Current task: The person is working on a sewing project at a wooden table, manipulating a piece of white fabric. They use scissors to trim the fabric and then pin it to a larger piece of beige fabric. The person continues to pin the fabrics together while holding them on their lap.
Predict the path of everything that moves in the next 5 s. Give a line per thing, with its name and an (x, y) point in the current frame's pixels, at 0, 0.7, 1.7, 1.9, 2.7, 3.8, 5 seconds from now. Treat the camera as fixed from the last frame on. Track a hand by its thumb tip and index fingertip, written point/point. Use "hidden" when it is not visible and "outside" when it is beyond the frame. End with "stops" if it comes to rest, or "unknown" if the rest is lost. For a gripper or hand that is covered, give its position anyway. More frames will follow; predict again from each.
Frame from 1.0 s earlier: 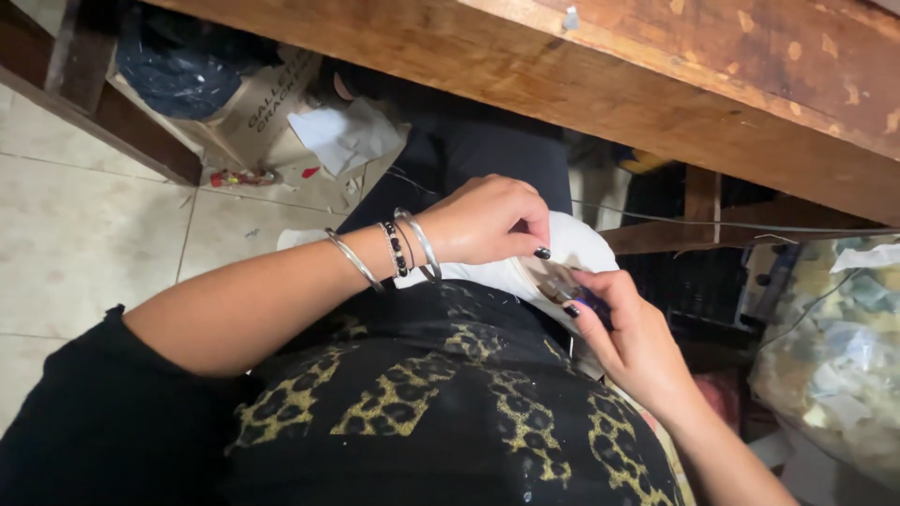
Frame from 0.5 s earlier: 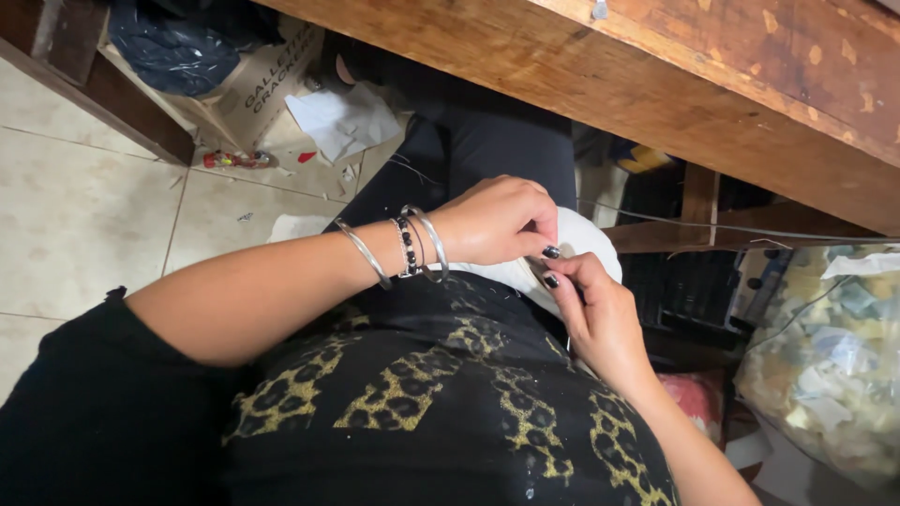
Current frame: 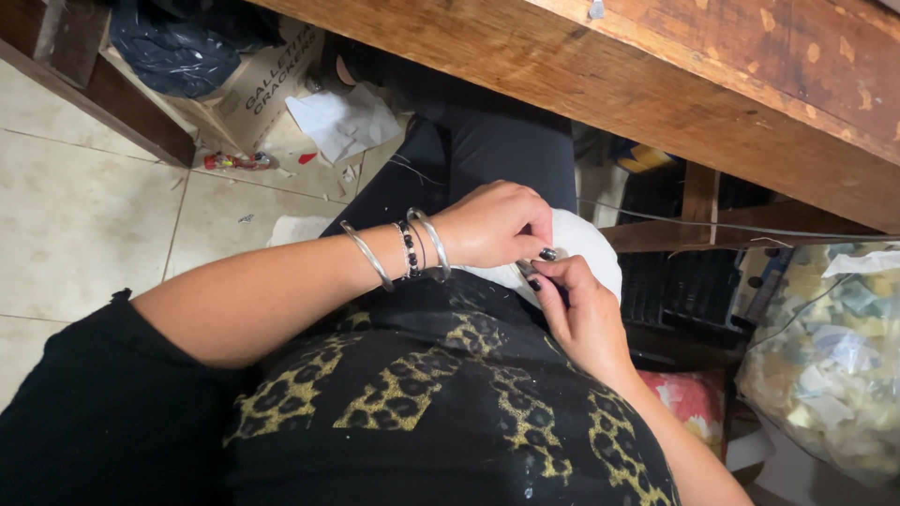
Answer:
white zippered fabric pouch: (579, 247) (512, 248) (533, 264) (543, 272) (545, 275) (520, 277) (523, 261)
blue-handled thread snips: (548, 282) (561, 287) (578, 280) (645, 295) (591, 325) (588, 286) (630, 333)
left hand: (543, 249)/(540, 248) (503, 161)/(501, 172) (510, 299)/(527, 236) (506, 298)/(524, 236) (504, 310)/(538, 252) (515, 239)/(516, 242) (455, 215)/(463, 212)
right hand: (536, 281)/(539, 264) (541, 301)/(563, 273) (559, 289)/(559, 277) (601, 295)/(596, 296) (566, 303)/(557, 289) (574, 276)/(561, 264) (618, 318)/(611, 318)

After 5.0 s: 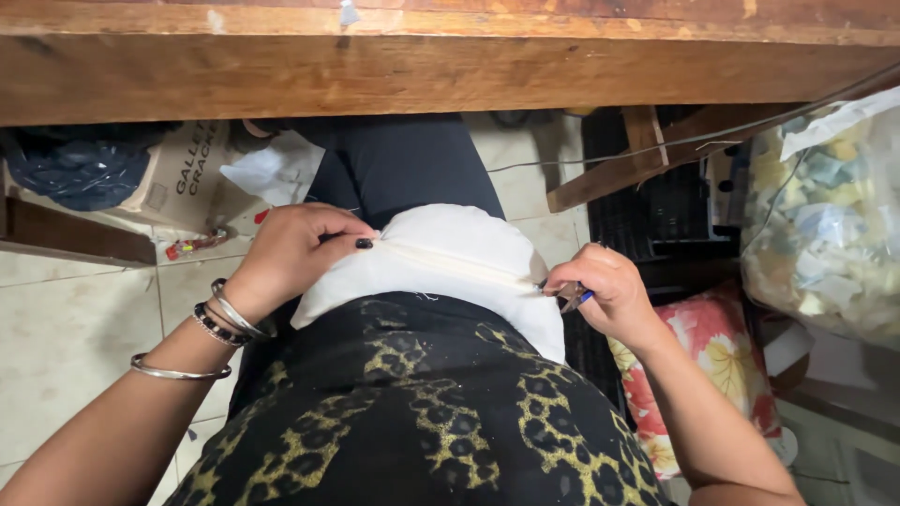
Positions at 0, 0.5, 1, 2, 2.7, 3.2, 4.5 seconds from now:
white zippered fabric pouch: (447, 261) (467, 265) (463, 258) (447, 247) (411, 237) (449, 232) (486, 273)
blue-handled thread snips: (571, 297) (544, 266) (557, 262) (567, 248) (560, 249) (776, 96) outside
left hand: (362, 242)/(371, 235) (466, 301)/(495, 241) (455, 256)/(497, 222) (480, 285)/(511, 273) (474, 281)/(500, 265) (359, 271)/(392, 204) (481, 322)/(432, 297)
right hand: (555, 286)/(550, 288) (522, 262)/(515, 255) (534, 268)/(524, 257) (528, 272)/(528, 252) (528, 266)/(539, 245) (735, 99)/(746, 52) (481, 256)/(476, 218)

